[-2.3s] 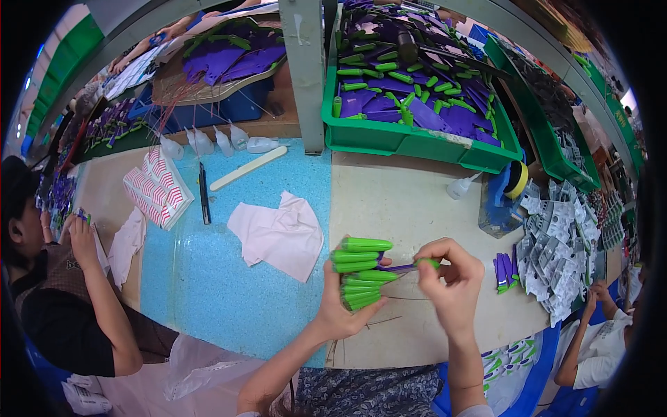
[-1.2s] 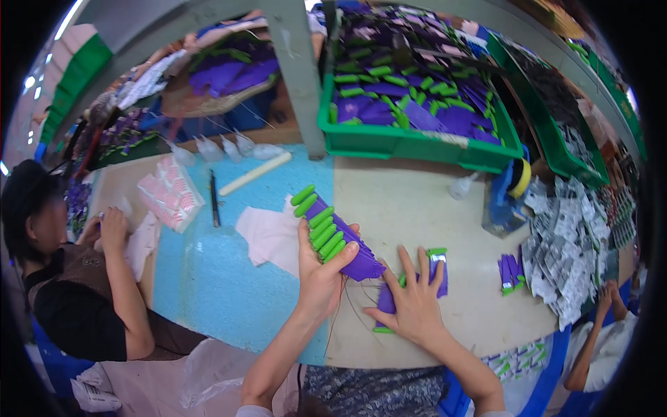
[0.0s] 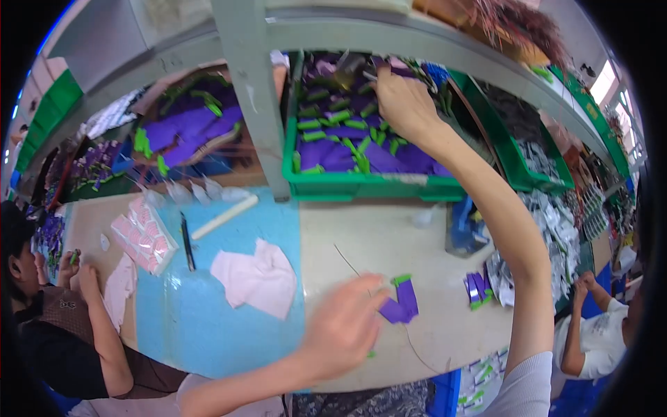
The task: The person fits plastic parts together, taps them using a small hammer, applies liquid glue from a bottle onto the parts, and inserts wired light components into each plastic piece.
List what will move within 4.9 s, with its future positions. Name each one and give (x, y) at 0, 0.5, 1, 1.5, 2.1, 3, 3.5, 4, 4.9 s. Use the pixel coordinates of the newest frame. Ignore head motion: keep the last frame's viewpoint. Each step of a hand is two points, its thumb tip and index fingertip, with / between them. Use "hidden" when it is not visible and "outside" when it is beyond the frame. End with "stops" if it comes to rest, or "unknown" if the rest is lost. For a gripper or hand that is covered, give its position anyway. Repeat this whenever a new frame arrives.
small mallet hammer: (371, 77) (431, 305) (425, 316) (413, 310) (383, 326) (440, 287) stops
small glue bottle: (423, 217) (423, 217) (423, 217) (423, 217) (423, 217) (423, 217) (424, 213) (437, 345) (442, 358)
wired purple part with green tip: hidden (363, 338) (363, 338) (366, 339) (357, 341) (353, 359) stops
wired purple part with green tip: (390, 309) (389, 316) (384, 324) (382, 333) (382, 333) (390, 332) (360, 323) (365, 321) (366, 329)
left hand: (365, 309)/(366, 277) (416, 367)/(413, 329) (407, 378)/(394, 339) (383, 360)/(373, 333) (360, 373)/(366, 354) (377, 331)/(393, 320) (357, 319)/(360, 316) (362, 320)/(361, 307) (367, 331)/(366, 323)
right hand: (389, 94)/(392, 85) (429, 308)/(431, 315) (419, 325)/(417, 320) (411, 320)/(412, 325) (386, 335)/(388, 331) (435, 301)/(443, 287) (412, 218)/(419, 203) (425, 355)/(428, 336) (428, 367)/(436, 348)

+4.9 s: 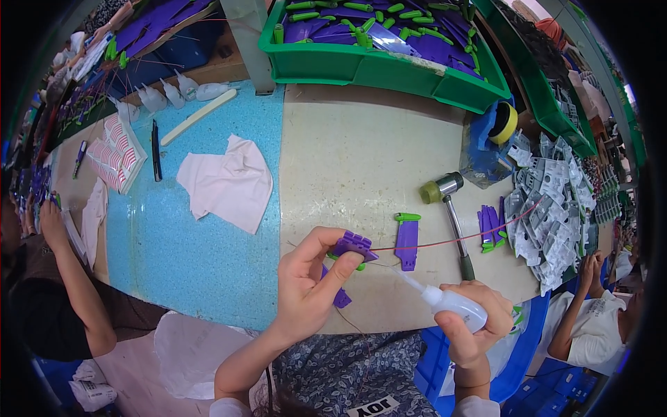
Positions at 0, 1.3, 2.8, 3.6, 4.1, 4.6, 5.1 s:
small mallet hammer: (451, 213) (451, 213) (451, 213) (451, 213) (453, 220) (459, 226) outside
small glue bottle: (456, 309) (450, 130) stops
wired purple part with green tip: (340, 297) (340, 297) (347, 218) outside hidden hidden hidden
wired purple part with green tip: (353, 248) (327, 248) (350, 224) outside hidden hidden hidden
wired purple part with green tip: (406, 241) (407, 239) (363, 233) (138, 2) hidden hidden hidden
left hand: (356, 255)/(356, 244) (324, 245)/(330, 227) (346, 241)/(342, 202) (136, 16)/outside (161, 19)/outside (166, 23)/(158, 7) (342, 58)/(342, 36)
right hand: (435, 319)/(445, 292) (421, 224)/(434, 202) (357, 242)/(362, 206) (441, 252)/(460, 229) (442, 253)/(459, 231) (466, 261)/(470, 240) (439, 3)/outside

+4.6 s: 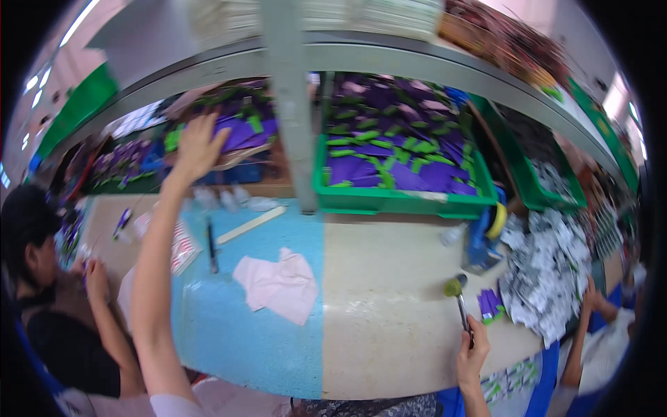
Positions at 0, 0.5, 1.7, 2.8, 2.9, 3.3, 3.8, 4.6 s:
small mallet hammer: (462, 310) (428, 105) (423, 116) stops
stack of purple and green parts: hidden hidden hidden hidden hidden (361, 303) (342, 330) (328, 335)
left hand: (226, 132)/(216, 111) (374, 198)/(374, 178) (394, 196)/(361, 144) (323, 290)/(340, 261) (299, 257)/(301, 238) (361, 300)/(356, 284) (346, 328)/(327, 308) (332, 316)/(351, 319)
right hand: (471, 335)/(473, 318) (443, 121)/(434, 107) (376, 155)/(378, 153) (403, 291)/(410, 265) (404, 292)/(412, 266) (366, 329)/(367, 312) (362, 338)/(358, 321) (357, 349)/(360, 332)

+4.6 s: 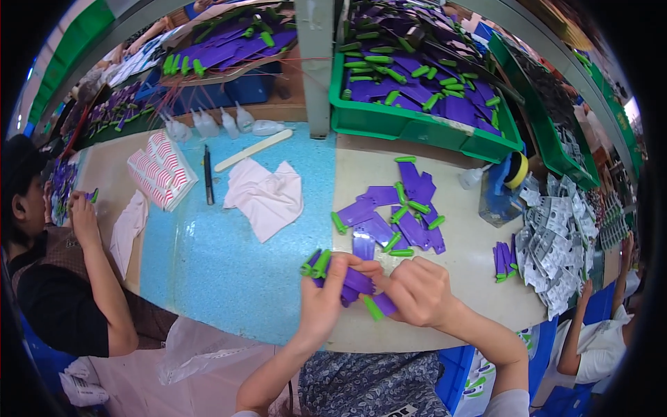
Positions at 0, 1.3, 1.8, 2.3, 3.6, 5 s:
stack of purple and green parts: (336, 274) (412, 279) (389, 227) (406, 244) (397, 236) (400, 317)
small bunch of purple and green parts: (379, 305) (450, 318) (452, 241) (451, 290) (486, 274) (503, 266)
left hand: (342, 252)/(363, 256) (436, 274)/(423, 272) (407, 245)/(406, 219) (442, 242)/(434, 243) (422, 230)/(418, 228) (411, 300)/(433, 317)
right hand: (369, 293)/(374, 272) (436, 292)/(447, 283) (428, 249)/(427, 237) (436, 274)/(444, 253) (475, 285)/(492, 259) (442, 236)/(432, 220)

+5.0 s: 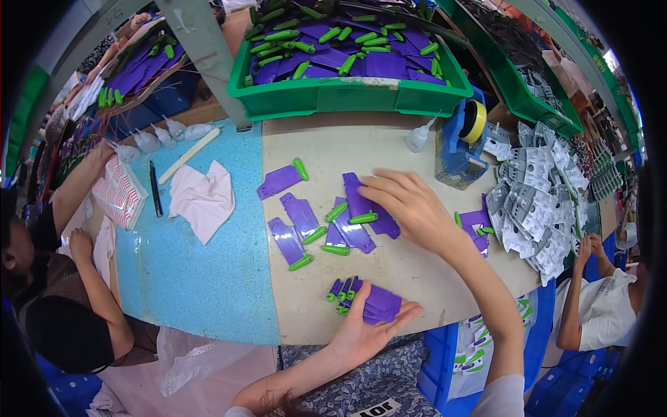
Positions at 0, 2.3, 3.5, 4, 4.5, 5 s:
stack of purple and green parts: hidden (304, 259) (320, 214) (329, 207) (297, 232) (309, 165)
bunch of purple and green parts: hidden (360, 261) (362, 263) (373, 222) (361, 284) (427, 196)
left hand: (370, 284)/(402, 298) (307, 235)/(327, 226) (357, 219)/(344, 218) (338, 232)/(329, 204) (340, 231)/(342, 224) (310, 187)/(309, 168)
right hand: (393, 210)/(375, 193) (339, 287)/(351, 266) (362, 245)/(360, 219) (362, 225)/(369, 208) (362, 261)/(358, 237) (398, 201)/(394, 201)

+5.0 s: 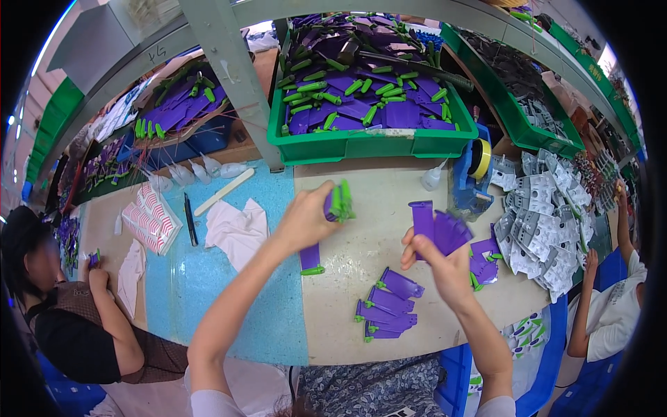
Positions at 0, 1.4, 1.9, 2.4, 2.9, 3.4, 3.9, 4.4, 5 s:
stack of purple and green parts: (338, 203) (310, 262) (342, 268) (399, 274) (397, 272) (397, 284) (394, 284) (389, 282) (389, 282)
bunch of purple and green parts: (440, 229) (448, 239) (395, 271) (472, 258) (475, 253) stops
bundle of red wired lights: hidden hidden hidden hidden hidden hidden outside hidden (159, 344)
left hand: (338, 223)/(338, 206) (322, 264)/(307, 256) (367, 280)/(364, 244) (425, 278)/(423, 264) (405, 280)/(429, 290) (377, 279)/(378, 268) (376, 279)/(372, 269) (319, 239)/(313, 184) (91, 303)/(106, 314)
right hand: (416, 235)/(412, 234) (422, 246)/(427, 237) (375, 285)/(377, 283) (465, 260)/(464, 236) (408, 267)/(394, 253) unknown

